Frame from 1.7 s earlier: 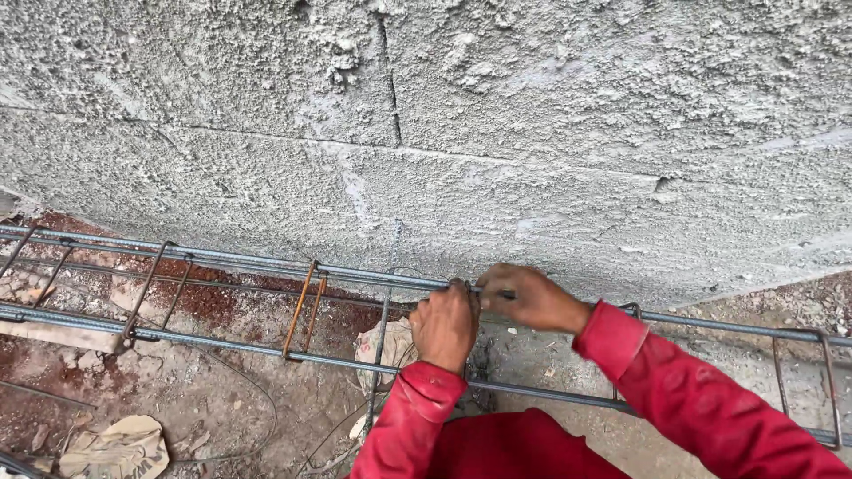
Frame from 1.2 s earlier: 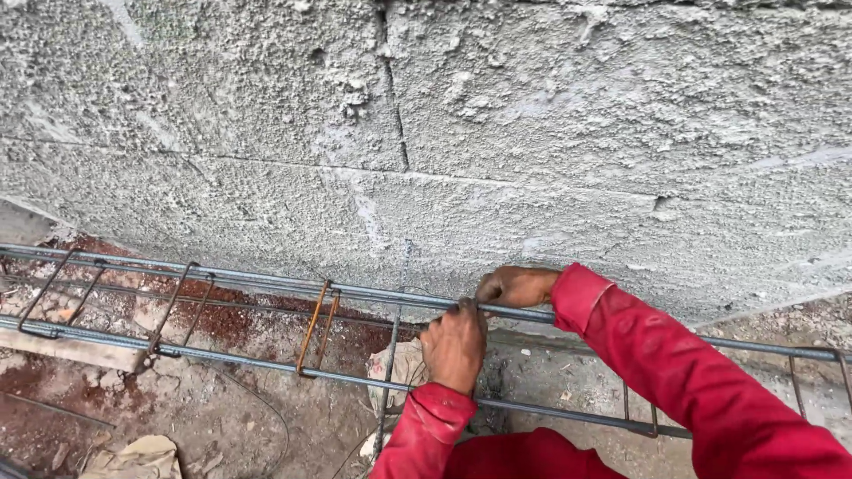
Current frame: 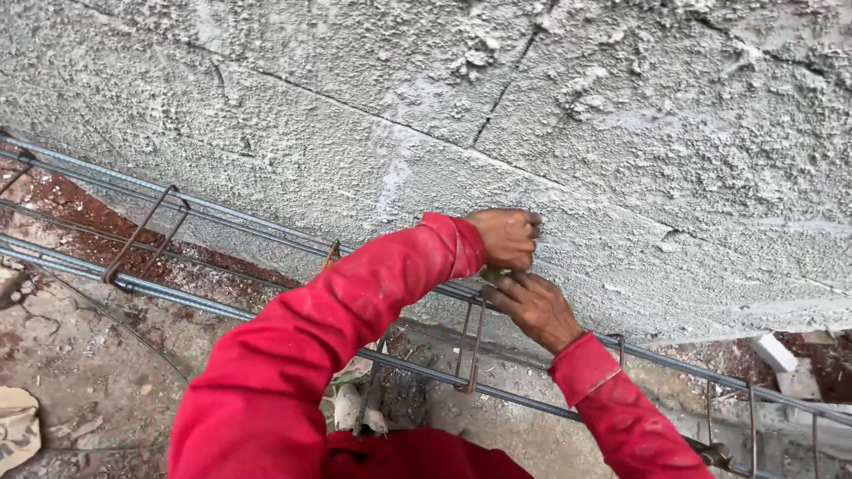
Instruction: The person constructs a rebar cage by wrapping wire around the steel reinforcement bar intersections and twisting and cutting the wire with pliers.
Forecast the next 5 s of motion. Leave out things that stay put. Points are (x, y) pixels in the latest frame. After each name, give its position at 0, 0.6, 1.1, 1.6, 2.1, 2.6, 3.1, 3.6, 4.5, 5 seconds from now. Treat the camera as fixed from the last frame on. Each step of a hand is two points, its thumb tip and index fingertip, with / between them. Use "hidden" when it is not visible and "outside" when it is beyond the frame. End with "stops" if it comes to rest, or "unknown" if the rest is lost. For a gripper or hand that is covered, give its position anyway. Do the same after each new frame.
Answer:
orange-handled pliers: (712, 456) (712, 456) (712, 456) (679, 437) (737, 462) (609, 278) (544, 259) (524, 250) (581, 258) (569, 242)
thin tie wire: (513, 270) (479, 280) hidden hidden hidden hidden (474, 265) (498, 252) (568, 217) hidden
left hand: (505, 262)/(497, 256) (481, 289)/(481, 258) (447, 263)/(433, 252) (463, 283)/(451, 264) (468, 301)/(458, 273) (492, 313)/(491, 278) (487, 295)/(485, 285) (543, 287)/(519, 226) (528, 314)/(551, 269) (554, 266)/(554, 242)
right hand: (505, 298)/(489, 290) (481, 280)/(492, 285) (588, 461)/(581, 460) (626, 463)/(622, 463) (725, 437)/(737, 432) (674, 305)/(621, 262) (584, 251)/(519, 248) (536, 249)/(546, 240) (542, 241)/(538, 243) (555, 208)/(562, 188)

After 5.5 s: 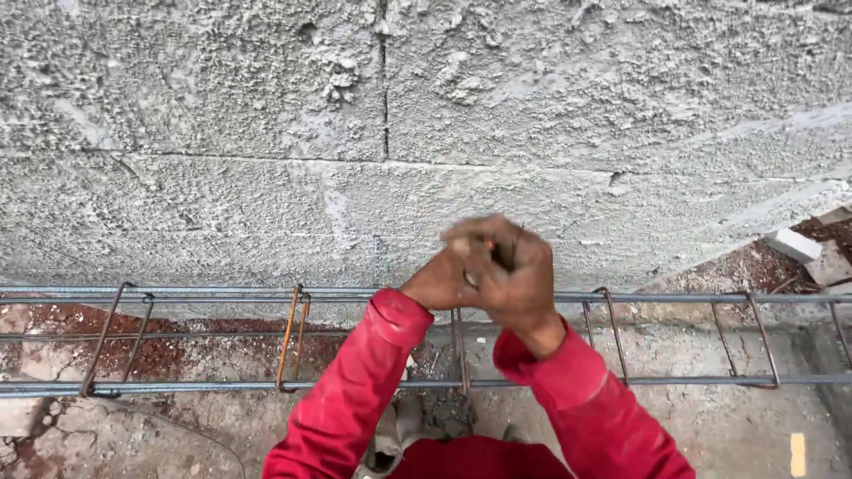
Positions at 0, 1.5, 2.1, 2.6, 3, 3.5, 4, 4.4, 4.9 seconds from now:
orange-handled pliers: (479, 259) (577, 180) (555, 195) (573, 221) (587, 233) (675, 428) outside (711, 477) (809, 437)
thin tie wire: hidden hidden hidden hidden hidden hidden hidden (655, 476) (671, 399)
left hand: (499, 287)/(503, 247) (491, 256)/(479, 226) (484, 253)/(470, 217) (490, 275)/(486, 237) (501, 233)/(507, 217) (584, 410)/(601, 393) (656, 473)/(653, 454) outside/(659, 477) (655, 403)/(658, 396)
right hand: (461, 231)/(456, 227) (465, 155)/(476, 150) (449, 183)/(481, 145) (478, 203)/(477, 179) (460, 254)/(557, 187) (586, 442)/(590, 403) outside outside/(609, 459) (722, 435)/(718, 419)

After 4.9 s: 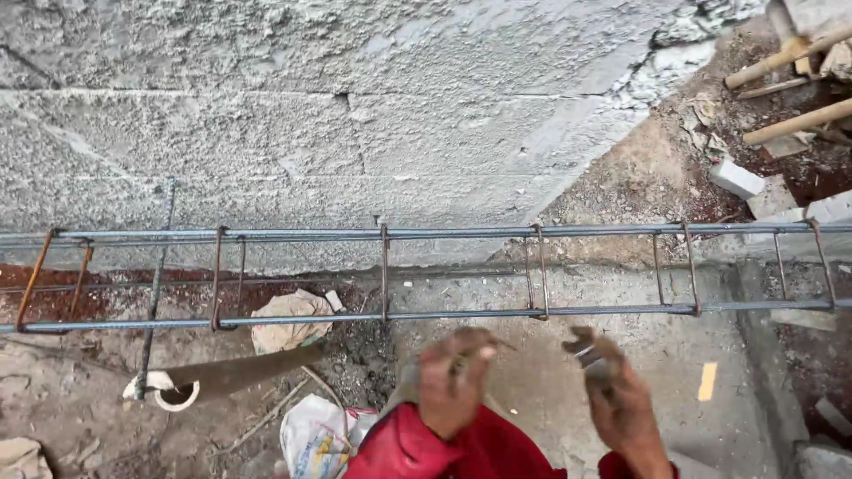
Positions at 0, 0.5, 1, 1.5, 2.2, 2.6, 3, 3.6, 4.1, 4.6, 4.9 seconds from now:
orange-handled pliers: (592, 362) (676, 252) (664, 295) (666, 309) stops
thin tie wire: (495, 342) (475, 345) (494, 288) (499, 288) (515, 307) (517, 308) (514, 293) (517, 294) (514, 294) (532, 311) (539, 312)
left hand: (478, 349)/(482, 341) (478, 343)/(486, 334) (504, 306)/(497, 287) (495, 301)/(498, 290) (501, 303)/(502, 291) (505, 308)/(507, 295) (514, 299)/(510, 294) (519, 303)/(516, 298) (522, 305)/(515, 298) (523, 319)/(516, 304) (531, 325)/(535, 307)
right hand: (583, 368)/(577, 352) (633, 268)/(658, 244) (593, 312)/(609, 286) (522, 287)/(512, 277) (533, 324)/(533, 315) (553, 325)/(542, 313) (530, 303)/(532, 292) (526, 290)/(528, 278) (517, 285)/(512, 279) (556, 320)/(561, 306) (550, 314)/(546, 312)

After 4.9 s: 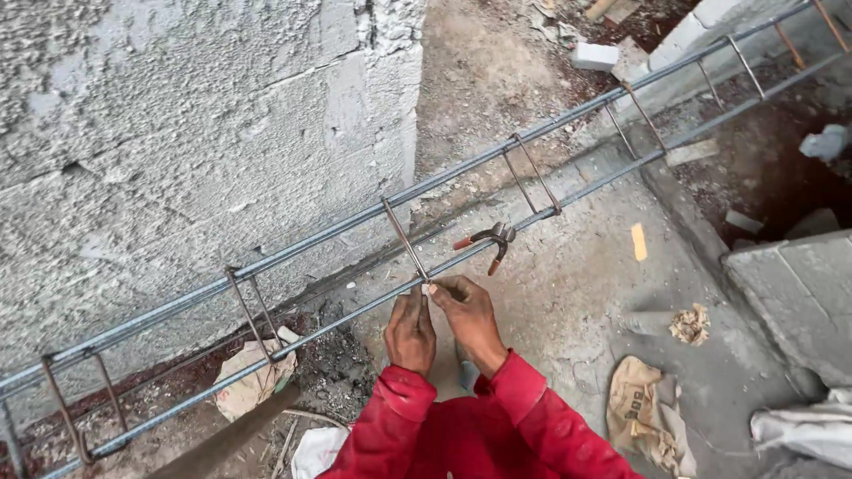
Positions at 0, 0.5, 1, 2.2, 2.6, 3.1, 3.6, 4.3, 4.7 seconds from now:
orange-handled pliers: (493, 239) (493, 239) (493, 239) (575, 393) (501, 421) (471, 330) (449, 324) (438, 374) (461, 350)
left hand: (420, 303)/(419, 285) (438, 291)/(434, 293) (433, 336)/(449, 312) (419, 294)/(406, 283) (415, 302)/(409, 291) (407, 297)/(407, 285) (407, 295)/(411, 279) (443, 345)/(468, 334) (475, 343)/(468, 339)
right hand: (432, 287)/(431, 285) (444, 300)/(449, 293) (423, 294)/(402, 300) (552, 376)/(534, 332) (495, 462)/(486, 405) (510, 366)/(488, 312) (490, 354)/(476, 305) (459, 367)/(458, 395) (469, 387)/(493, 356)

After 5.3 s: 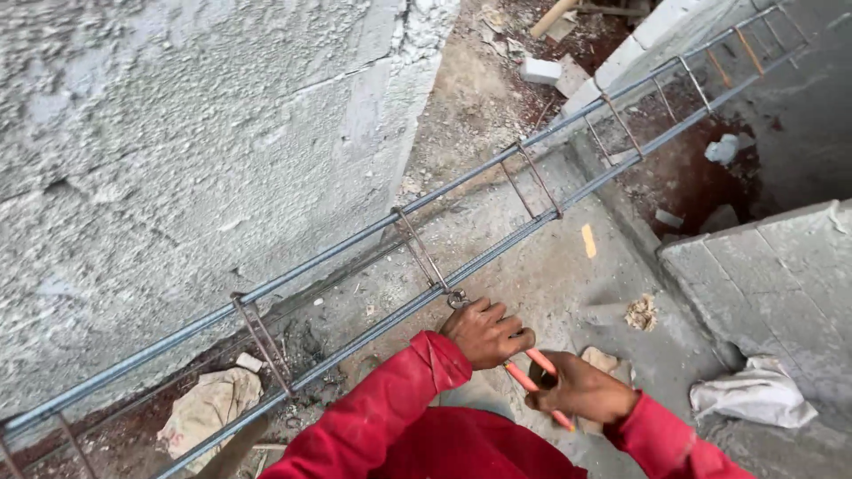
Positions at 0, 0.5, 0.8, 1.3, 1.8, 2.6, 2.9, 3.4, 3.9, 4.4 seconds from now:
orange-handled pliers: (513, 353) (490, 374) (504, 357) (462, 368) (421, 420) (350, 312) (357, 302) (320, 359) stops
thin tie wire: hidden hidden hidden hidden hidden outside (230, 454) (219, 424) (209, 442) (224, 447)
left hand: (516, 340)/(522, 334) (504, 368)/(508, 365) (511, 358)/(507, 356) (436, 375)/(422, 338) (389, 457)/(388, 451) (264, 471)/(257, 457) (266, 426)/(256, 411) (264, 394)/(258, 372) (273, 385)/(271, 373) (271, 390)/(274, 382)
right hand: (535, 390)/(536, 369) (521, 418)/(511, 419) (518, 424)/(519, 426) (476, 418)/(459, 428) (429, 442)/(423, 443) (367, 352)/(369, 278) (371, 333)/(372, 313) (305, 374)/(284, 359) (261, 355)/(263, 349) (300, 390)/(295, 386)

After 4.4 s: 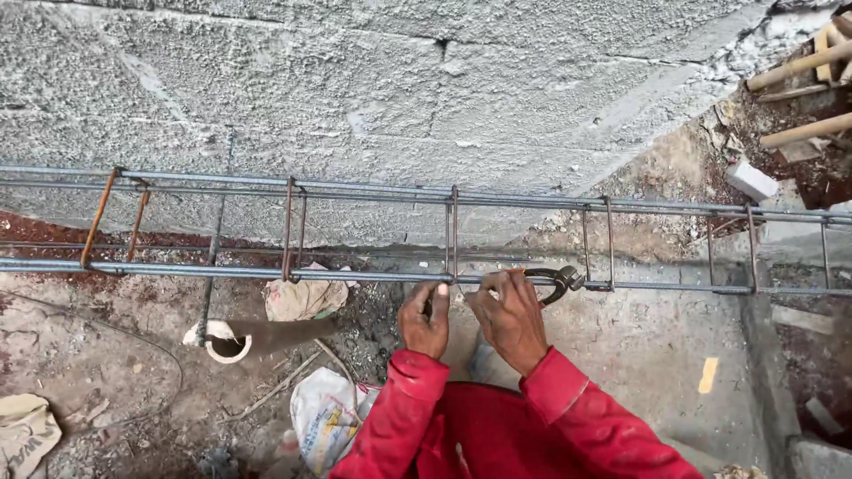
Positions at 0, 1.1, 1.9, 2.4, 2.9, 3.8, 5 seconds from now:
orange-handled pliers: (549, 281) (549, 281) (549, 281) (549, 281) (557, 287) (548, 381) (472, 355)
thin tie wire: (459, 290) (434, 280) (485, 280) (471, 275) (478, 299) stops
left hand: (445, 286)/(443, 284) (449, 290)/(440, 287) (471, 260)/(472, 251) (442, 253)/(459, 240) (449, 276)/(441, 258) (472, 297)/(468, 281) (469, 297)/(482, 274)
right hand: (473, 301)/(474, 294) (456, 273)/(460, 267) (461, 294)/(468, 285) (464, 264)/(460, 271) (529, 293)/(538, 289) (528, 401)/(561, 377) (518, 368)/(521, 356)

